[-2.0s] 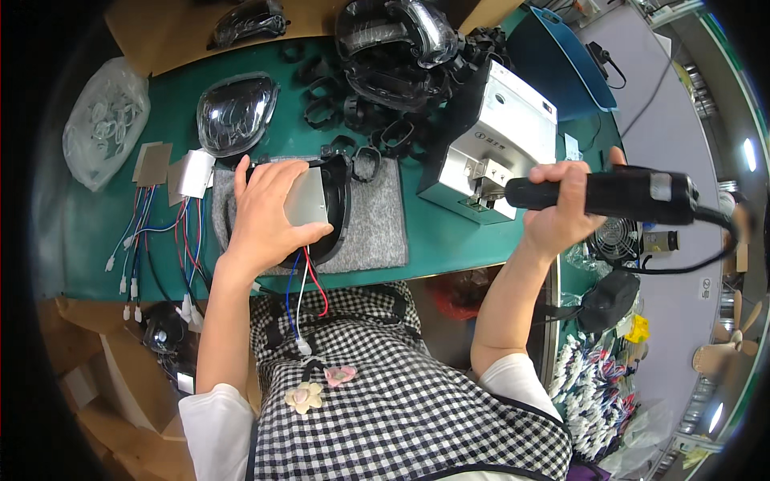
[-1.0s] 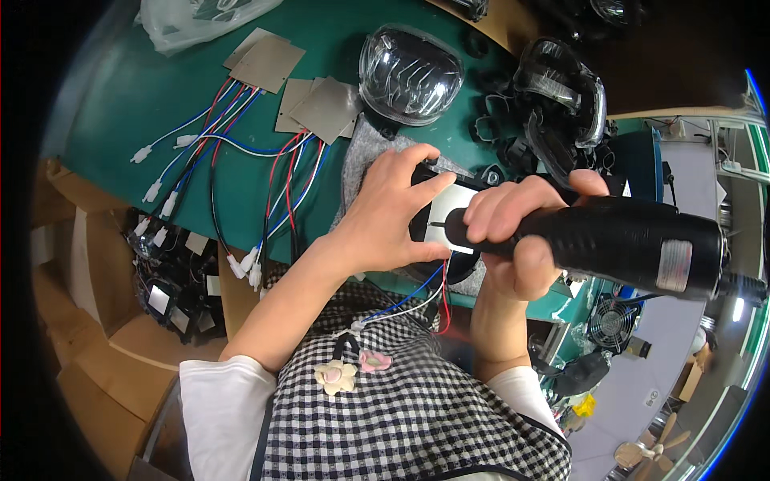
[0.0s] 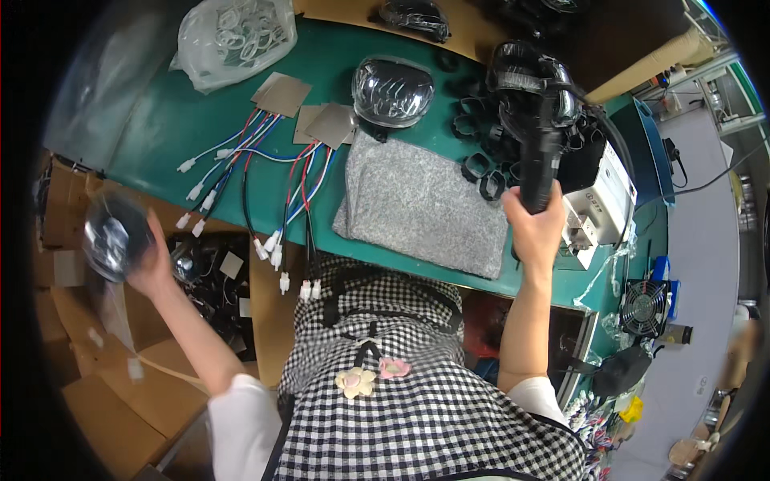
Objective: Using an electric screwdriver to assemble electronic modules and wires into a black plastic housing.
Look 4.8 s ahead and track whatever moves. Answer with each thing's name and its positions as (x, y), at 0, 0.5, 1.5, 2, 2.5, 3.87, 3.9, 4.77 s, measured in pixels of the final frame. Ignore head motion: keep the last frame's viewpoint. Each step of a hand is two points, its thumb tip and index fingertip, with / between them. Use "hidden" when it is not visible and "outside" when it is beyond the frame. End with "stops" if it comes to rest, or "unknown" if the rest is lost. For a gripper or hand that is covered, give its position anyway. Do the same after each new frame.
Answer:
black electric screwdriver: (539, 166) (506, 167) (509, 207) (514, 230) (524, 223) (429, 182) (436, 182) (590, 258)
black housing with wired metal plate: (118, 234) (188, 257) (188, 257) hidden hidden hidden hidden hidden
black plastic lamp housing: (392, 93) (392, 93) (434, 196) (440, 198) (440, 198) (432, 211) (430, 213) (448, 199)
small clear plastic ring: hidden hidden hidden (229, 46) (316, 72) hidden hidden (447, 199)
left hand: (115, 244)/(120, 215) (122, 236)/(124, 230) (388, 206)/(391, 162) (236, 47)/(231, 46) (311, 76)/(327, 61) (432, 234)/(422, 179) (433, 233)/(422, 177) (324, 161)/(346, 110)
right hand: (508, 197)/(527, 177) (494, 196)/(522, 181) (499, 241)/(513, 223) (502, 261)/(515, 248) (505, 251)/(517, 245) (450, 221)/(462, 181) (453, 222)/(466, 178) (562, 263)/(582, 227)

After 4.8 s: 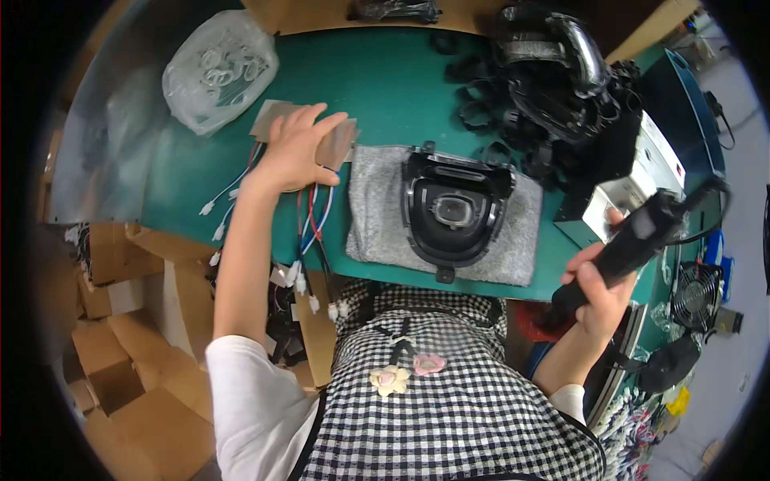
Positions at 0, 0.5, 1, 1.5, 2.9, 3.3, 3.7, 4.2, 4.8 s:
black electric screwdriver: (620, 255) (684, 269) (675, 254) (658, 285) (619, 178) (620, 220) (695, 242) (579, 202) (513, 143)
metal plate module with wires: (334, 143) (319, 133) (324, 130) (328, 122) (455, 207) (452, 203) (440, 192) (462, 203) (455, 209)
left hand: (328, 178)/(337, 122) (293, 153)/(292, 113) (326, 158)/(324, 109) (326, 147)/(325, 98) (454, 240)/(457, 177) (450, 234)/(454, 174) (447, 232)/(437, 155) (456, 236)/(449, 168) (461, 242)/(456, 172)
right hand: (583, 266)/(612, 214) (664, 243)/(706, 218) (653, 239)/(680, 199) (640, 275)/(668, 224) (523, 182)/(572, 116) (517, 243)/(573, 145) (668, 217)/(698, 194) (513, 197)/(584, 105) (458, 238)/(425, 119)

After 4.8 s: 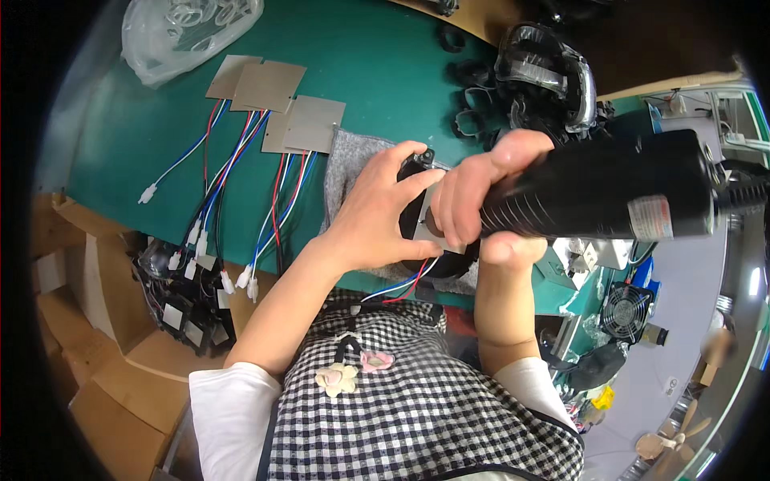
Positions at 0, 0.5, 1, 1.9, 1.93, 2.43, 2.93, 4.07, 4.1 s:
black electric screwdriver: (577, 192) (555, 168) (479, 204) (571, 253) (575, 254) (511, 223) (497, 215) (527, 236) (528, 238)
black plastic lamp housing: (433, 216) (396, 143) (173, 299) hidden hidden hidden hidden hidden hidden
black plastic lamp housing: (540, 132) (540, 132) (540, 132) (575, 104) (572, 107) (417, 169) (420, 224) (427, 229) (427, 229)
metal plate module with wires: (433, 214) (378, 120) hidden hidden hidden hidden hidden hidden hidden
left hand: (431, 248)/(441, 177) (345, 174)/(312, 89) (164, 315)/(170, 309) (537, 127)/(558, 97) (519, 134)/(547, 106) (387, 219)/(410, 169) (356, 213)/(396, 212) (407, 208)/(405, 200) (408, 208)/(405, 200)
right hand: (495, 265)/(487, 134) (518, 179)/(539, 171) (478, 237)/(488, 218) (526, 266)/(542, 241) (526, 267)/(541, 242) (487, 252)/(502, 234) (480, 244)/(495, 231) (494, 254)/(509, 245) (495, 256)/(511, 247)

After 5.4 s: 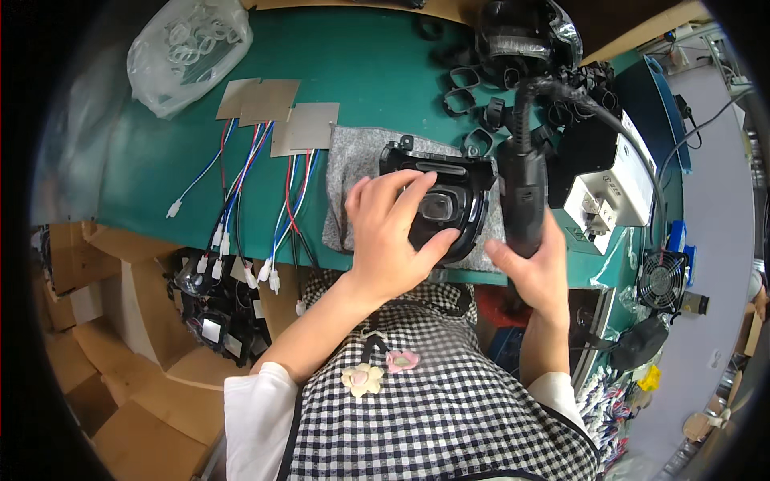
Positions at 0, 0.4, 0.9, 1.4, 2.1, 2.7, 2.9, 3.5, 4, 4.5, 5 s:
black electric screwdriver: (523, 207) (492, 213) (516, 223) (679, 284) (665, 216) (627, 207) (624, 178) (612, 166) (685, 271) (641, 262) (567, 190)
metal plate module with wires: (313, 125) (313, 125) (313, 125) (296, 129) (409, 187) (439, 200) (444, 204) (443, 206) (432, 195) (437, 196) (451, 197)
left hand: (443, 235)/(425, 175) (435, 235)/(433, 193) (381, 207)/(356, 137) (296, 158)/(292, 114) (426, 234)/(415, 146) (439, 235)/(444, 170) (445, 237)/(448, 175) (445, 237)/(452, 175) (433, 230)/(440, 160) (429, 232)/(419, 158) (440, 236)/(438, 159)
right hand: (488, 244)/(508, 201) (463, 254)/(469, 226) (480, 252)/(491, 210) (679, 278)/(706, 249) (648, 202)/(667, 173) (563, 187)/(610, 133) (533, 178)/(581, 109) (523, 207)/(543, 112) (681, 248)/(704, 234) (648, 265)/(684, 193) (527, 199)/(576, 103)

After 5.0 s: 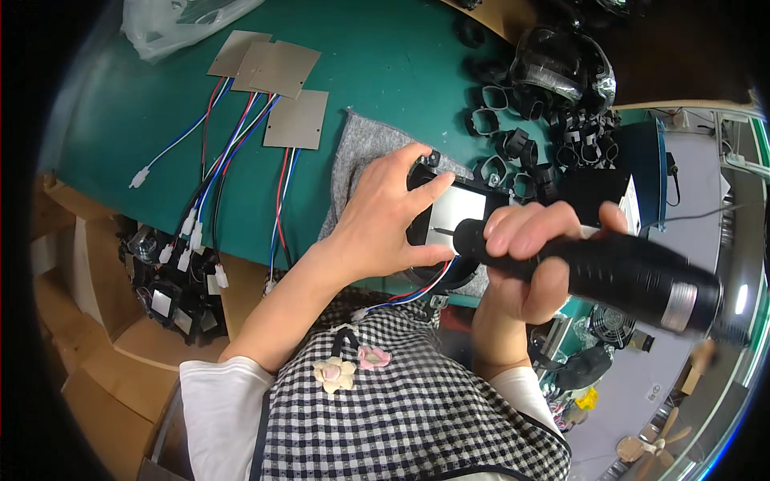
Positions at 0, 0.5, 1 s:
black electric screwdriver: (596, 267) (590, 300) (520, 132)
black plastic lamp housing: (451, 222) (449, 221) (297, 134)
metal plate module with wires: (455, 216) (453, 217) (284, 112)
left hand: (434, 252)/(454, 177) (435, 244)/(452, 175) (223, 158)/(206, 110)
right hand: (569, 272)/(620, 186) (525, 312)/(603, 216) (498, 169)/(525, 143)

